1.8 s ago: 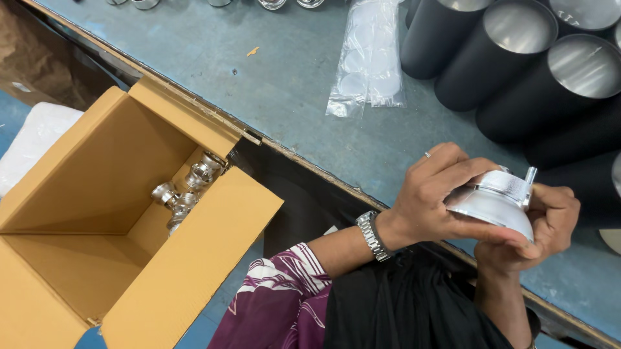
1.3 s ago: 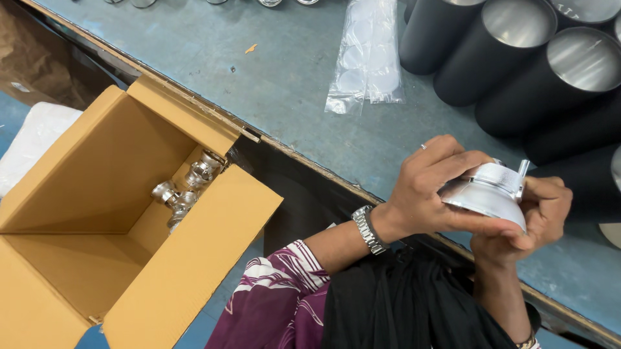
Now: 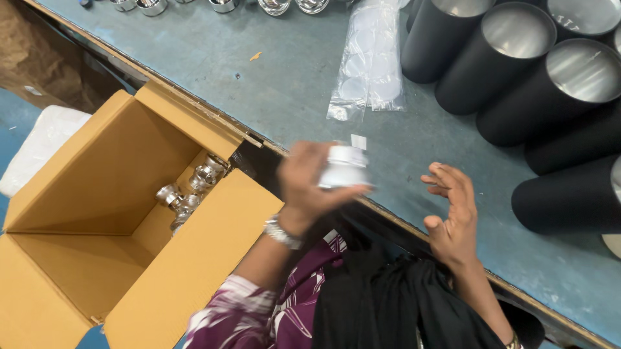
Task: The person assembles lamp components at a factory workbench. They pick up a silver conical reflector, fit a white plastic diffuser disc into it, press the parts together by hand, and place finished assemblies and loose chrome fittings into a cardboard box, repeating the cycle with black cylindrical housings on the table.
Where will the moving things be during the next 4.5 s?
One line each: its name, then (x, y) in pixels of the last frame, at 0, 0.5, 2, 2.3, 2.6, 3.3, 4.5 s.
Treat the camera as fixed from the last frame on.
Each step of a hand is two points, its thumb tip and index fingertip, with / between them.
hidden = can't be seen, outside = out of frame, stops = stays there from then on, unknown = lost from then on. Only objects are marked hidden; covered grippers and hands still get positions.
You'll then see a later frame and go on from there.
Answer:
silver conical reflector: (343, 169) (160, 190) hidden (149, 240) stops
left hand: (368, 187)/(337, 151) (183, 176)/(141, 177) (178, 216)/(172, 212) (206, 181)/(197, 172) (320, 189)/(330, 206) (285, 177)/(293, 174) (320, 283)/(322, 281)
right hand: (429, 218)/(434, 169) (421, 199)/(429, 168) (409, 266)/(397, 255) (391, 282)/(378, 277) (379, 300)/(373, 291) outside (388, 331)/(392, 312)

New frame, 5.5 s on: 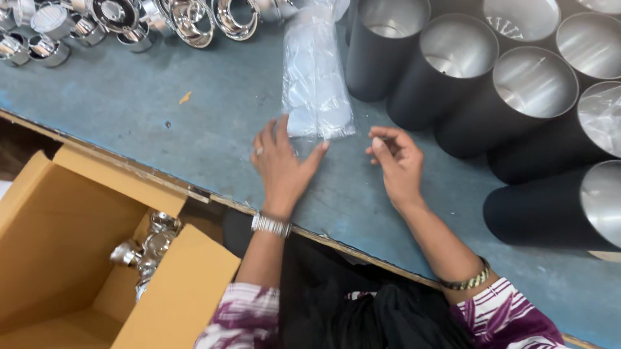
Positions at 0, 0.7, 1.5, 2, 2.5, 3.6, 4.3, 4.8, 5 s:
clear plastic sleeve with four white discs: (303, 89) (317, 140) (303, 142) (282, 131) (284, 126) (271, 139) stops
long clear plastic pack of white discs: (332, 78) (332, 78) (332, 78) (332, 78) (332, 78) (319, 129) (308, 131) stops
left hand: (321, 148)/(283, 120) (346, 203)/(341, 194) (297, 183)/(301, 186) (278, 176)/(287, 176) (285, 186)/(283, 158) (270, 204)/(257, 172) (284, 198)/(268, 171) (288, 214)/(270, 175) (287, 209)/(272, 172)
right hand: (375, 141)/(372, 132) (341, 164)/(340, 136) (312, 220)/(309, 175) (305, 233)/(297, 186) (309, 208)/(312, 196) (357, 150)/(365, 146) (293, 233)/(290, 199) (300, 206)/(299, 190) (301, 205)/(299, 193)

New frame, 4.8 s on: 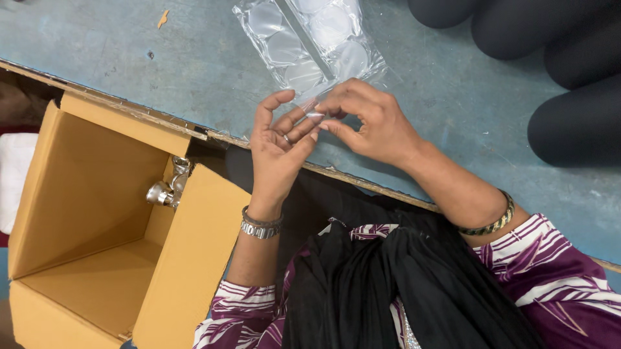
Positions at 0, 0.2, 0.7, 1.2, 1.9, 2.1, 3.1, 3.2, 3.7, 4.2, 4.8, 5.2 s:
clear plastic sleeve with four white discs: (289, 60) (289, 60) (287, 59) (280, 52) (278, 49) (279, 45) (291, 56) (289, 53) (288, 52) (284, 54) (276, 52) (275, 48)
left hand: (312, 135)/(290, 95) (311, 131)/(291, 92) (301, 125)/(286, 89) (326, 128)/(317, 113) (320, 122)/(313, 104) (325, 124)/(319, 107) (334, 111)/(329, 102) (333, 110)/(327, 102) (332, 109)/(334, 100) (338, 107)/(338, 97) (322, 119)/(319, 109) (310, 117)/(311, 109)
right hand: (324, 126)/(322, 108) (325, 125)/(322, 111) (322, 123)/(323, 115) (335, 109)/(324, 111) (335, 114)/(326, 108) (337, 115)/(330, 110) (349, 105)/(344, 96) (347, 106)/(342, 96) (343, 109)/(340, 94) (346, 103)/(343, 89) (331, 112)/(321, 96) (324, 114)/(314, 100)

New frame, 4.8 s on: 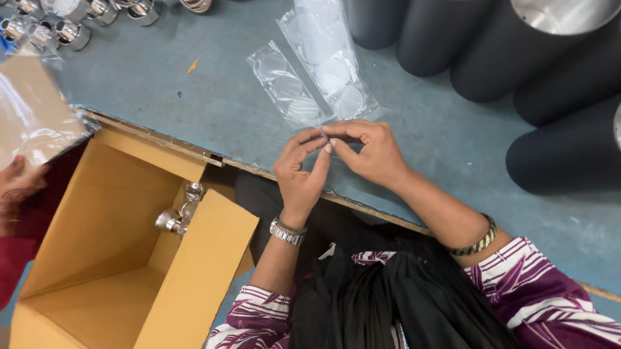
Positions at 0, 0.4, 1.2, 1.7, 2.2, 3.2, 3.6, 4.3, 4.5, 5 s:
clear plastic sleeve with four white discs: (288, 90) (288, 86) (292, 88) (292, 90) (293, 93) (291, 101) (280, 111) (290, 128) (307, 134) (306, 139)
left hand: (327, 147)/(324, 139) (316, 145)/(317, 138) (319, 154)/(320, 146) (320, 154)/(319, 147) (313, 156)/(310, 154) (322, 153)/(310, 152) (317, 166)/(317, 174) (314, 193)/(319, 204) (314, 201)/(319, 214) (317, 171)/(308, 171)
right hand: (334, 141)/(326, 127) (329, 142)/(320, 131) (328, 156)/(328, 144) (327, 154)/(329, 147) (331, 145)/(334, 142) (331, 147)/(333, 148) (318, 168)/(320, 159) (338, 156)/(344, 156) (360, 139)/(365, 142) (370, 163)/(360, 147)

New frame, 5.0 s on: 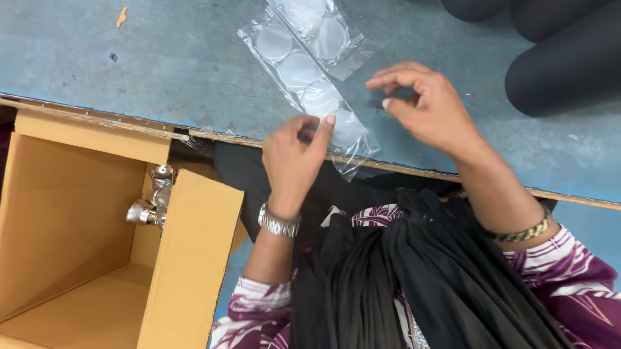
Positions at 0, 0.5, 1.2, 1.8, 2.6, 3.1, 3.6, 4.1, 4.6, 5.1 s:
clear plastic sleeve with four white discs: (310, 87) (310, 81) (341, 93) (360, 111) (354, 118) (341, 135) (362, 133) (380, 128) (354, 145) (371, 120)
left hand: (327, 122)/(316, 124) (303, 140)/(298, 136) (358, 112)/(353, 118) (354, 127)/(353, 140) (347, 102)/(342, 109) (329, 118)/(320, 126) (328, 129)/(318, 136) (353, 84)/(335, 82) (343, 79)/(338, 85) (331, 84)/(329, 93)
right hand: (385, 105)/(372, 88) (334, 147)/(323, 115) (372, 121)/(362, 109) (385, 86)/(385, 89) (390, 109)/(364, 90) (343, 97)/(347, 97) (384, 79)/(385, 79) (402, 85)/(399, 76) (358, 85)/(358, 81) (389, 51)/(392, 50)

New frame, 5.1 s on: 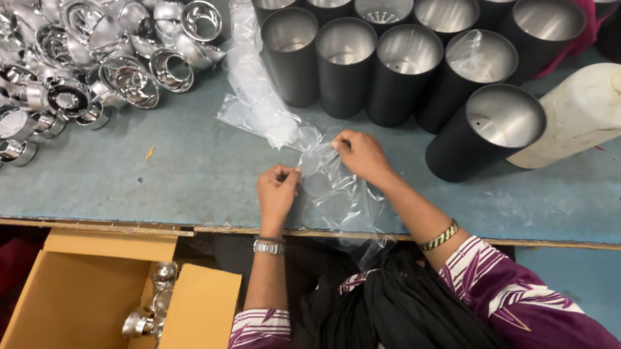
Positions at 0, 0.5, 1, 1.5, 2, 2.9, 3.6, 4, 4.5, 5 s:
clear plastic sleeve with four white discs: (335, 192) (339, 174) (339, 178) (342, 186) (351, 200) (344, 158) stops
silver conical reflector: (172, 71) (172, 71) (172, 71) (172, 71) (172, 71) (172, 71) (172, 71) (168, 61) (363, 150) (421, 185)
left hand: (297, 169)/(297, 176) (297, 169)/(296, 177) (301, 168)/(299, 177) (311, 176)/(306, 181) (320, 193)/(317, 205) (316, 170)/(313, 173) (216, 69)/(194, 55) (195, 67)/(184, 59) (355, 169)/(340, 136) (414, 239)/(420, 181)
right hand: (333, 143)/(336, 143) (327, 119)/(330, 120) (327, 139)/(325, 121) (392, 206)/(395, 195) (378, 249)/(380, 245) (390, 216)/(408, 177) (410, 202)/(436, 169) unknown

